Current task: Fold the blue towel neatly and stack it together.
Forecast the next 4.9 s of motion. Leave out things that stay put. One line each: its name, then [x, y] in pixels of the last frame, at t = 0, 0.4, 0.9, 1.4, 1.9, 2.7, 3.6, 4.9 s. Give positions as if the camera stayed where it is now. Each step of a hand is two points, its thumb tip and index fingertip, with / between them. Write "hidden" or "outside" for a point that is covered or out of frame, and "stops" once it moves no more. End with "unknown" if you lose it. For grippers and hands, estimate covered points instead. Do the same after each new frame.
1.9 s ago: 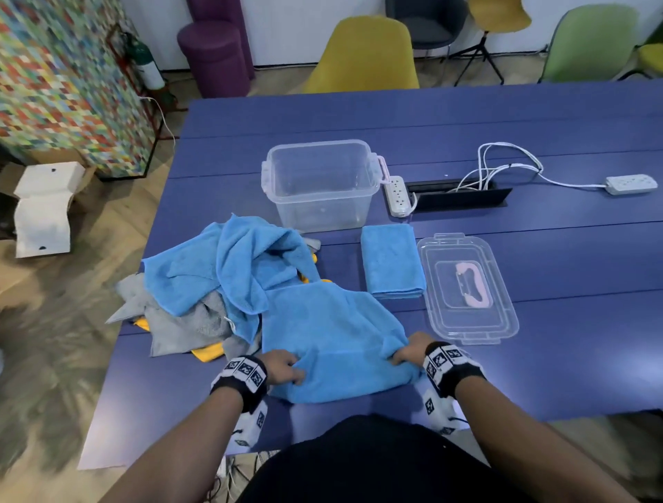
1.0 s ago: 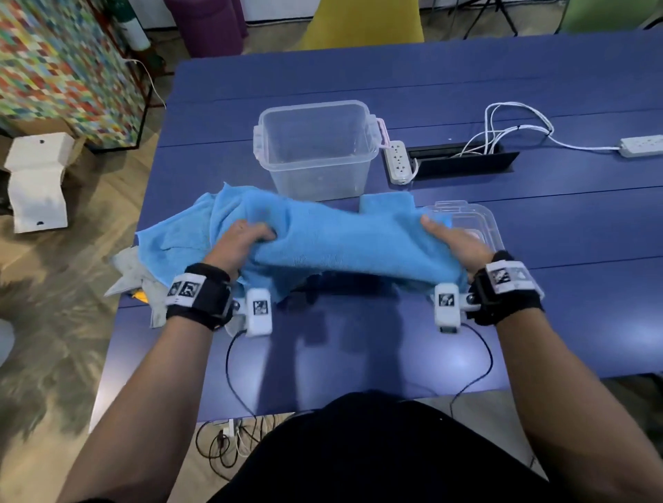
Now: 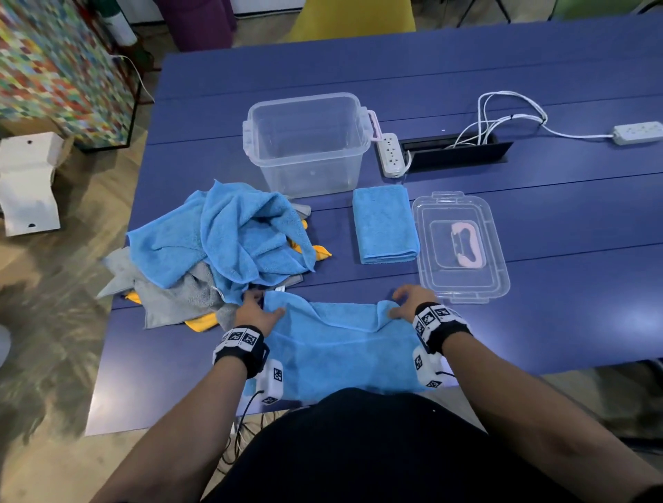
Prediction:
blue microfiber towel: [337, 345] [331, 331] [330, 333] [335, 336] [333, 331] [333, 335] [334, 332] [327, 325]
left hand: [284, 307]/[262, 296] [265, 311]/[249, 309] [271, 305]/[246, 296] [299, 356]/[280, 348] [274, 333]/[265, 326] [265, 340]/[260, 335] [261, 309]/[255, 309] [267, 319]/[258, 323]
right hand: [390, 315]/[396, 302] [393, 280]/[412, 287] [385, 323]/[384, 306] [385, 354]/[384, 340] [392, 338]/[393, 319] [403, 340]/[400, 329] [407, 296]/[412, 300] [367, 325]/[383, 287]

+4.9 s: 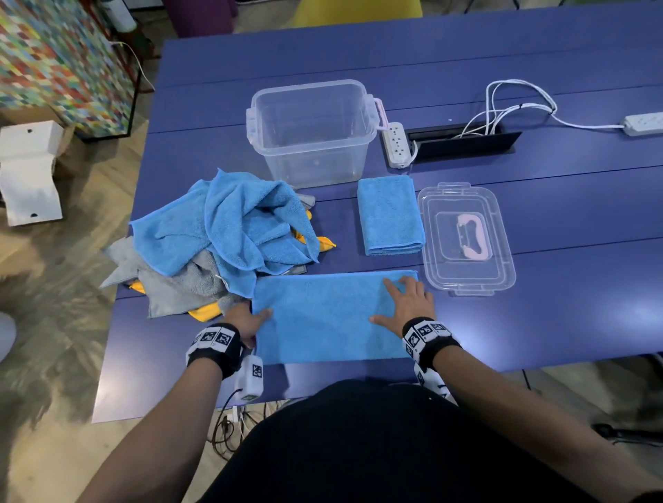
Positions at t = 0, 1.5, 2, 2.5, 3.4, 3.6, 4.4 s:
blue microfiber towel: [331, 316] [358, 312] [367, 304] [373, 303] [393, 309] [384, 301] [384, 307]
left hand: [271, 309]/[262, 314] [320, 275]/[317, 278] [314, 293]/[305, 287] [321, 274]/[327, 270] [372, 278]/[359, 276] [365, 266]/[355, 261] [380, 344]/[372, 289]
right hand: [371, 316]/[388, 278] [356, 328]/[364, 319] [321, 347]/[337, 334] [337, 333]/[345, 321] [411, 317]/[418, 313] [407, 314]/[415, 315] [403, 311]/[396, 294]

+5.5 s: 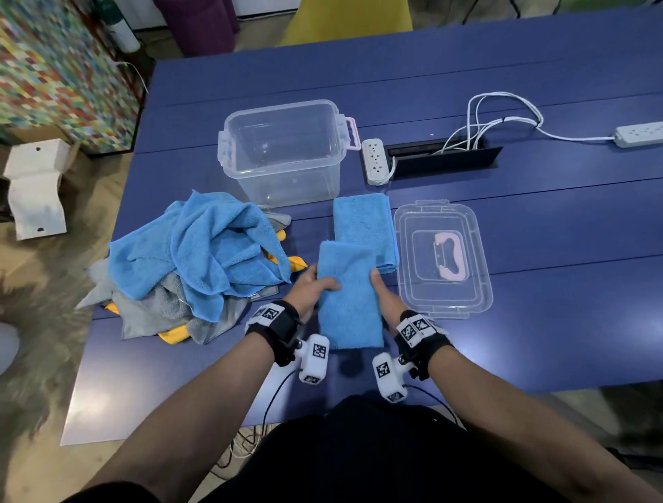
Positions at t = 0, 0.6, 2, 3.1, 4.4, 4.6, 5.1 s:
blue microfiber towel: [349, 295] [364, 225] [357, 230] stops
blue microfiber towel: [226, 245] [226, 245] [224, 240] [261, 252] [304, 307] [303, 307] [310, 336]
left hand: [343, 287]/[335, 271] [356, 226]/[337, 210] [197, 250]/[167, 251] [245, 252]/[246, 244] [248, 356]/[226, 361] [244, 379]/[222, 367] [230, 398]/[230, 388]
right hand: [366, 267]/[354, 289] [380, 228]/[391, 211] [272, 276]/[279, 258] [245, 232]/[245, 228] [320, 346]/[358, 332] [332, 366]/[352, 327] [374, 382]/[375, 383]

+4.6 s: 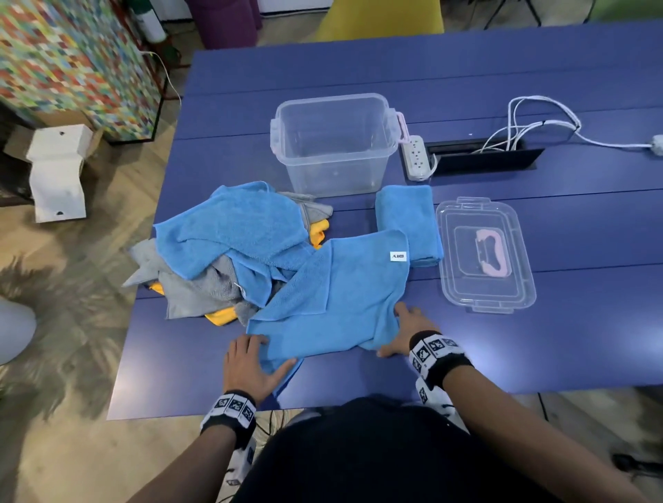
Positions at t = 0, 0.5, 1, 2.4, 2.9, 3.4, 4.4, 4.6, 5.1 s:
blue microfiber towel: [345, 297] [352, 325] [353, 336] [345, 330] [347, 321] [347, 307] [349, 336] stops
left hand: [294, 362]/[269, 350] [279, 380]/[276, 371] [309, 342]/[309, 331] [288, 364]/[296, 361] [306, 352]/[301, 349] [292, 280]/[277, 284] [278, 320]/[264, 346] [283, 324]/[269, 336] [289, 335]/[271, 331]
right hand: [380, 354]/[396, 317] [424, 370]/[425, 371] [382, 335]/[379, 321] [390, 341]/[408, 342] [375, 387]/[378, 364] [397, 280]/[415, 273] [435, 314]/[436, 301] [427, 306]/[431, 297] [398, 329]/[416, 313]

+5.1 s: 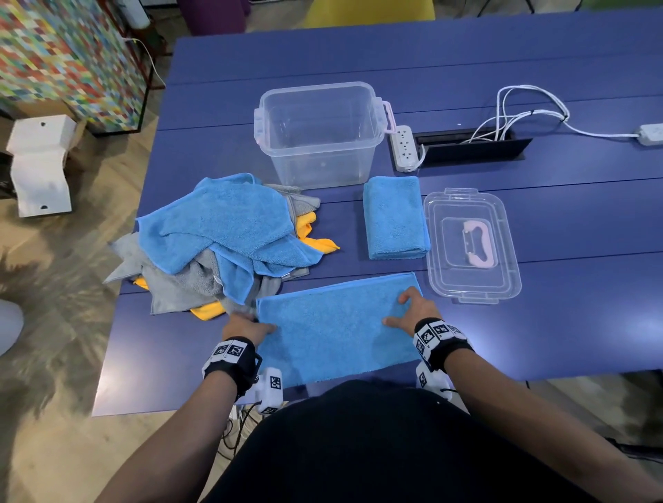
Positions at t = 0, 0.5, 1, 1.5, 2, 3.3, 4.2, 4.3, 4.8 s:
blue microfiber towel: [338, 329] [324, 324] [345, 323] [347, 308] [353, 308] [368, 303] [382, 319] [382, 318] [368, 322]
left hand: [276, 328]/[258, 325] [253, 322]/[241, 321] [303, 309]/[293, 308] [300, 288]/[300, 276] [308, 294]/[302, 287] [327, 283]/[341, 265] [368, 285]/[358, 283] [368, 284]/[355, 282] [344, 278]/[324, 280]
right hand: [384, 321]/[403, 304] [375, 325]/[385, 298] [360, 306]/[358, 298] [316, 325]/[333, 323] [331, 329]/[338, 328] [346, 323]/[347, 310] [412, 324]/[419, 328] [413, 322]/[417, 321] [391, 310]/[403, 308]

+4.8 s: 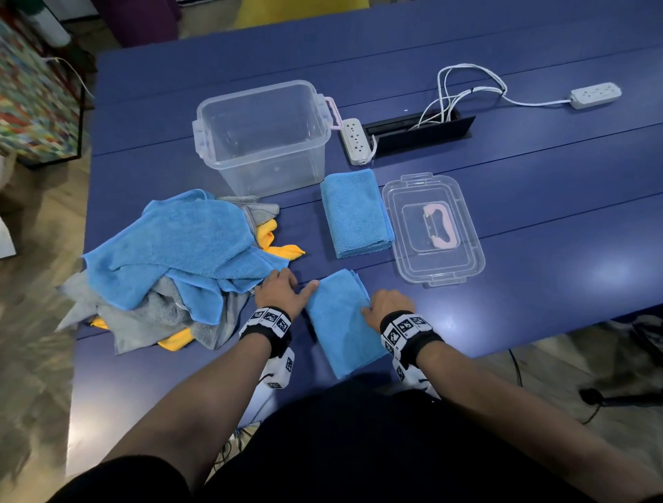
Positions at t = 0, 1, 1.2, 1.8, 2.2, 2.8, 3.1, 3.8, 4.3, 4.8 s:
blue microfiber towel: [345, 322] [341, 319] [345, 319] [338, 281] [358, 193] [355, 206] stops
left hand: [313, 283]/[294, 288] [334, 306]/[311, 309] [340, 305]/[328, 303] [328, 259]/[333, 258] [343, 183]/[328, 182] [352, 207]/[346, 188] [362, 230]/[345, 187] [308, 218]/[297, 210] [231, 274]/[218, 262] [257, 272]/[257, 269]
right hand: [366, 306]/[376, 302] [358, 309]/[369, 302] [359, 311]/[368, 308] [350, 259]/[347, 263] [380, 187]/[388, 175] [362, 204]/[362, 186] [358, 201]/[360, 184] [357, 213]/[347, 197] [325, 322]/[312, 290] [287, 299]/[295, 266]

